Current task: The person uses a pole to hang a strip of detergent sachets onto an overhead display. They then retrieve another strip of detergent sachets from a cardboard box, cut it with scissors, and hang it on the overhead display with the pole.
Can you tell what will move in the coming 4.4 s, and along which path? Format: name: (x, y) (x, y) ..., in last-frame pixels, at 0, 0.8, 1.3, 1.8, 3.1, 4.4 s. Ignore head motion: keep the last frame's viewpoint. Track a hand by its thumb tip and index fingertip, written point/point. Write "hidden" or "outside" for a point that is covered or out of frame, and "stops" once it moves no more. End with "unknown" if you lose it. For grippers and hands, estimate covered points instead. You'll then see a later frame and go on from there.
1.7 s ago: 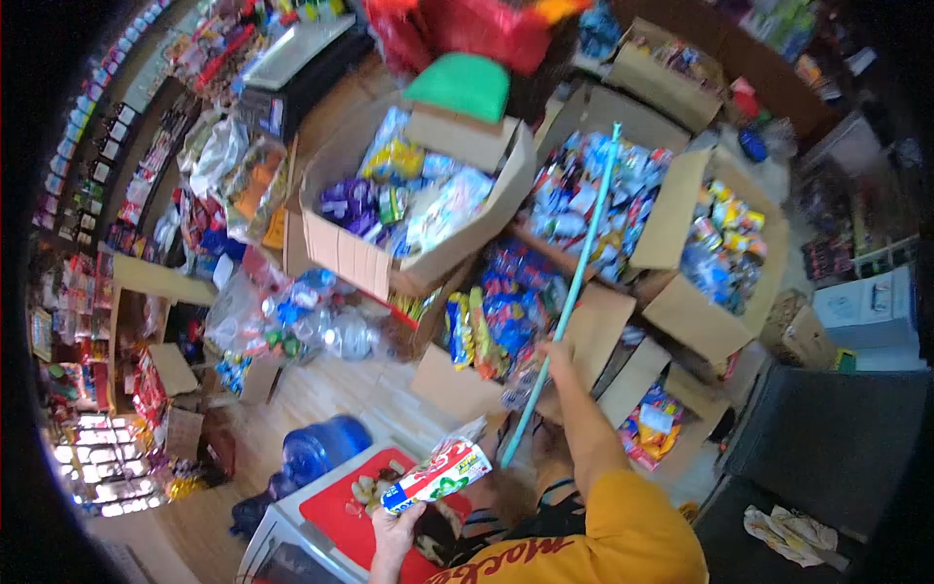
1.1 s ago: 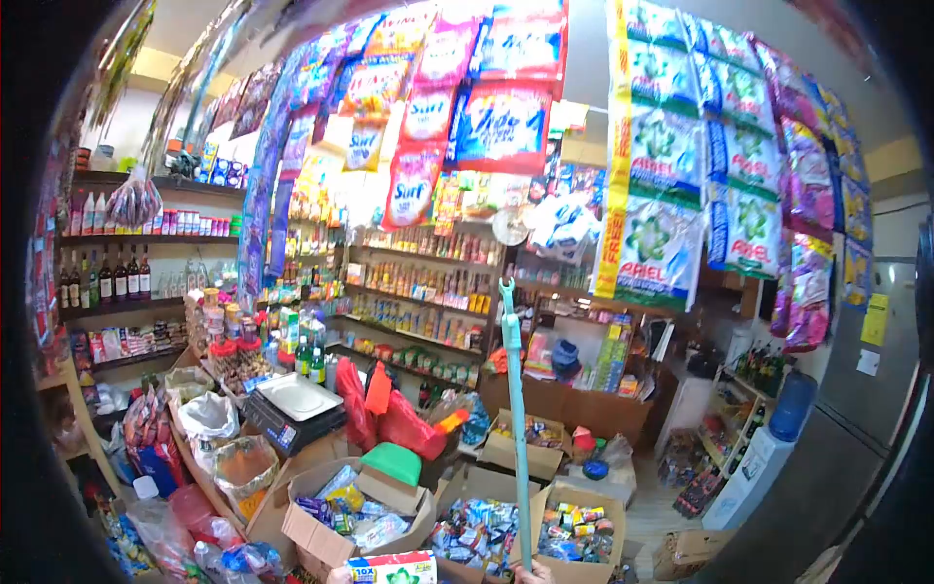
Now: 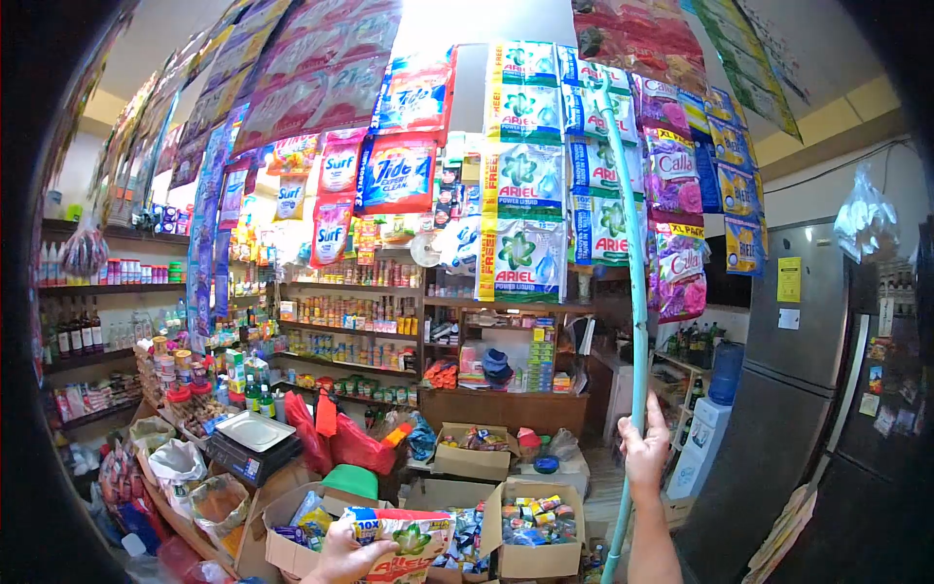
teal pole with forked hook: (639, 314) (625, 327) (623, 303) (598, 290) (453, 293) (394, 282)
red and white Ariel sachet strip: (400, 546) (444, 534) (445, 542) (433, 547) (380, 566) (322, 543)
left hand: (395, 547)/(389, 533) (435, 534)/(431, 525) (438, 538)/(432, 528) (428, 549)/(422, 535) (374, 565)/(368, 550) (321, 543)/(320, 531)
right hand: (623, 421)/(643, 387) (618, 410)/(642, 366) (617, 368)/(642, 317) (600, 393)/(623, 334) (450, 318)/(460, 267) (388, 306)/(396, 254)

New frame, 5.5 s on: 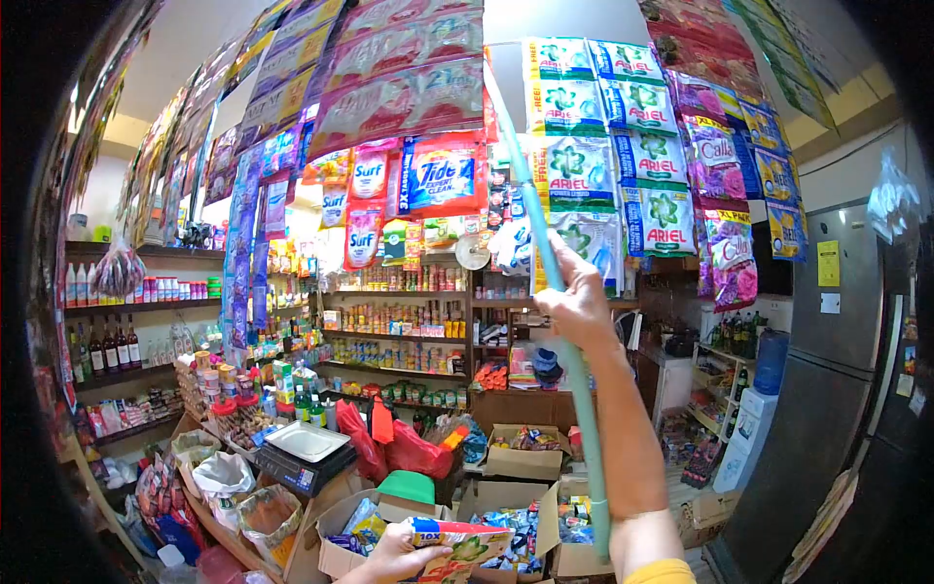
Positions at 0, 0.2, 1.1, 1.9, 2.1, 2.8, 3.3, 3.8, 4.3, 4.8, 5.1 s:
teal pole with forked hook: (555, 277) (582, 286) (619, 289) (672, 285) (673, 286) (667, 316) (670, 323) (663, 297) (678, 296) (687, 281) (685, 276)
red and white Ariel sachet strip: (455, 552) (458, 549) (493, 549) (539, 542) (543, 541) (487, 496) (512, 511) (485, 512) (533, 517) (535, 522) (550, 522)
left hand: (451, 553)/(450, 538) (454, 544)/(452, 532) (489, 545)/(484, 534) (531, 542)/(527, 529) (538, 541)/(534, 529) (478, 449)/(471, 438) (514, 473)/(507, 462) (484, 470)/(477, 458) (533, 479)/(528, 468) (537, 483)/(530, 472) (550, 482)/(544, 471)
right hand: (547, 292)/(551, 232) (582, 310)/(584, 253) (628, 341)/(629, 283) (669, 333)/(679, 279) (673, 329)/(678, 276) (657, 374)/(677, 327) (667, 439)/(685, 392) (657, 373)/(675, 318) (678, 362)/(691, 311) (683, 313)/(685, 257) (685, 305)/(682, 249)

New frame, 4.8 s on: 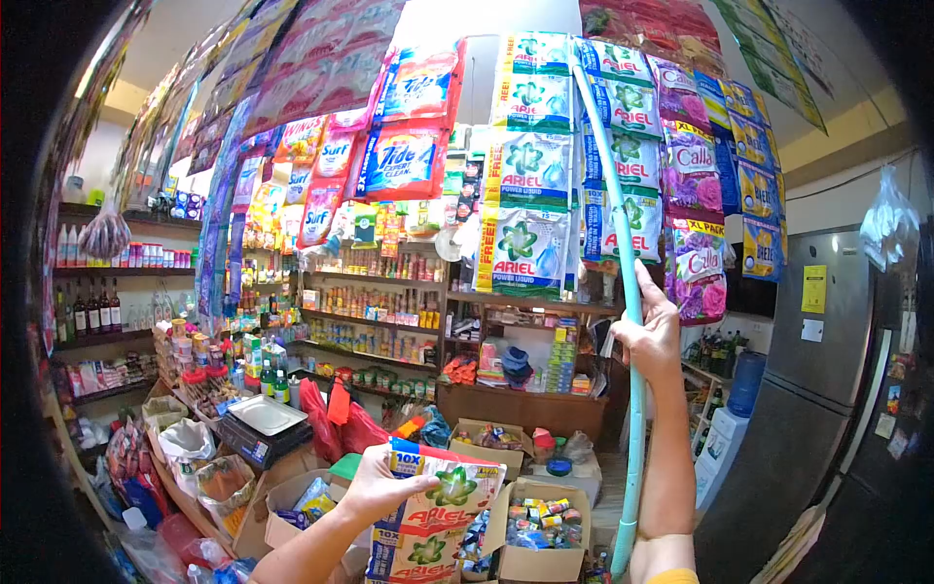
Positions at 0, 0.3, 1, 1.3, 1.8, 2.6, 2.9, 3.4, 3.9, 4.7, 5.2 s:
teal pole with forked hook: (632, 289) (629, 283) (613, 291) (684, 304) (710, 286) (663, 289) (740, 313) (753, 294) (778, 306) (720, 306) (677, 300)
red and white Ariel sachet strip: (435, 521) (452, 524) (428, 517) (441, 517) (519, 533) (468, 516) (493, 525) (533, 534) (572, 539) (517, 513) (480, 515)
left hand: (440, 482)/(436, 469) (456, 483)/(453, 470) (430, 486)/(432, 475) (444, 488)/(444, 479) (516, 502)/(516, 492) (467, 491)/(467, 484) (496, 502)/(495, 493) unknown
right hand: (623, 324)/(634, 263) (625, 315)/(630, 254) (619, 405)/(636, 341) (676, 371)/(697, 307) (700, 303)/(709, 246) (653, 356)/(675, 293) (730, 338)/(748, 282) (747, 308)/(754, 254) (776, 329)/(781, 273) (710, 373)/(730, 312) (666, 340)/(681, 273)

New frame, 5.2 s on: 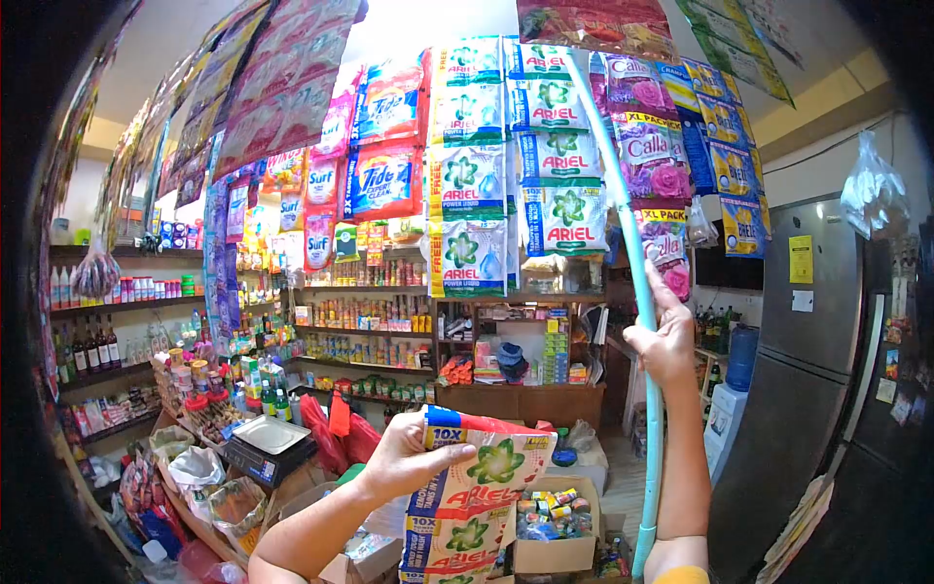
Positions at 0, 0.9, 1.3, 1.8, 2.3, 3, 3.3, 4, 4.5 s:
teal pole with forked hook: (644, 292) (598, 289) (587, 288) (571, 287) (476, 427) (442, 484) (476, 475) (499, 550) (497, 352)
red and white Ariel sachet strip: (474, 504) (453, 484) (441, 496) (416, 502) (347, 513) (342, 477) (377, 458) (441, 432) (473, 425)
left hand: (474, 448)/(474, 438) (453, 431)/(452, 420) (438, 441)/(439, 427) (410, 432)/(410, 417) (346, 421)/(337, 413) (329, 370)/(326, 368) (342, 337)/(355, 337) (405, 291)/(419, 294) (446, 279)/(442, 267)
right hand: (636, 330)/(646, 265) (587, 319)/(600, 259) (575, 320)/(586, 257) (561, 318)/(575, 255) (457, 462)/(452, 451) (466, 551)/(451, 555) (491, 556)/(477, 566) (503, 559)/(495, 563) (542, 550)/(520, 545)

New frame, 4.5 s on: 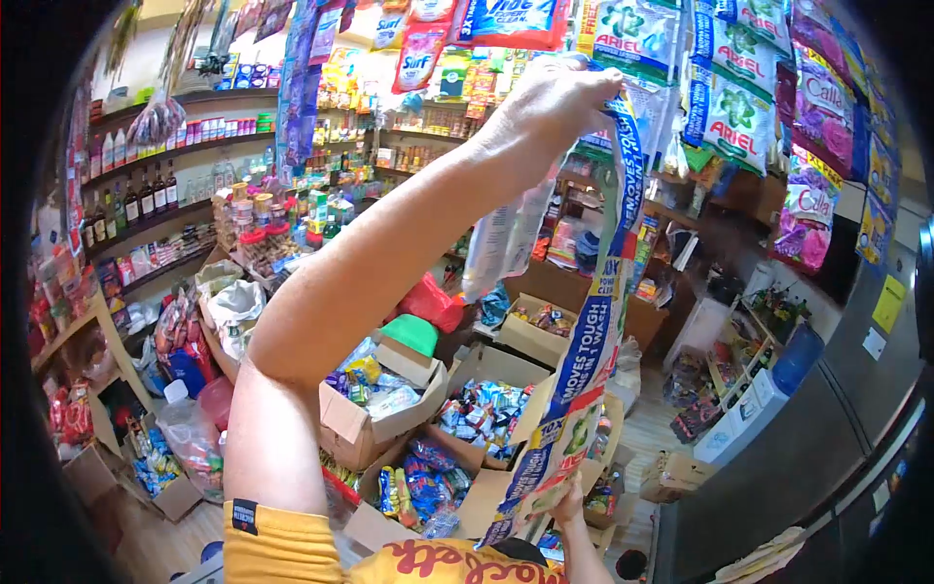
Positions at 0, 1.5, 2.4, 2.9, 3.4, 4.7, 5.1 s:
teal pole with forked hook: (606, 234) hidden outside (813, 63) (857, 195) (711, 345) (644, 418)
red and white Ariel sachet strip: (591, 314) hidden hidden hidden hidden (759, 71) hidden

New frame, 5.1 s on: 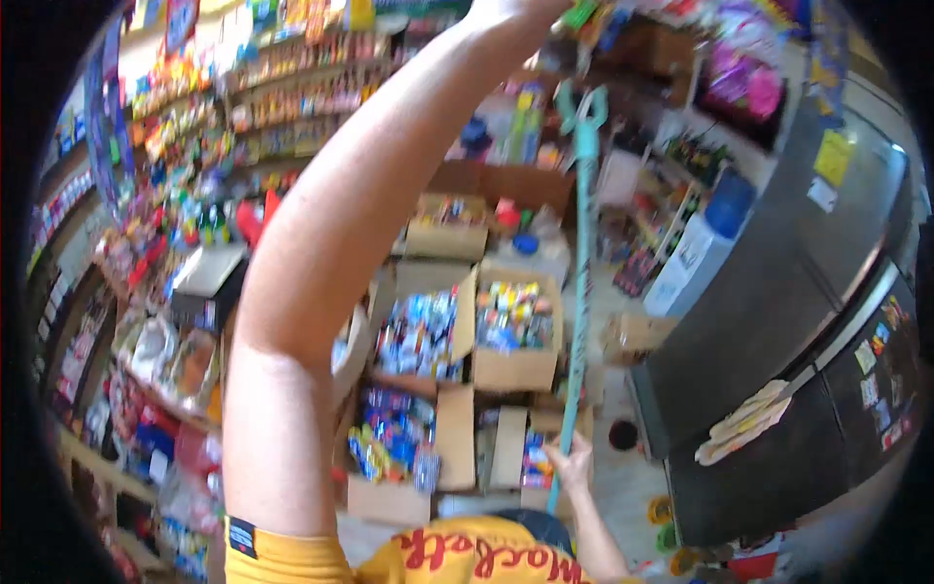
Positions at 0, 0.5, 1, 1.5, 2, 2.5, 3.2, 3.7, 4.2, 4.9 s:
teal pole with forked hook: (581, 299) (514, 368) (346, 372) (310, 361) (315, 409) (315, 427) stops
left hand: outside (500, 385)/(493, 323) (347, 341)/(344, 326) (330, 351)/(323, 347) (339, 398)/(327, 390) (357, 543)/(371, 556) outside outside (485, 578)/(494, 583) (467, 526)/(468, 533)
right hand: (546, 448)/(555, 446) (494, 436)/(495, 426) (462, 422)/(463, 408) (496, 475)/(492, 467) (543, 524)/(540, 519) (568, 537)/(566, 533) (690, 526)/(688, 524) (703, 532)/(700, 532) (688, 546)/(684, 546) (637, 535)/(632, 535)

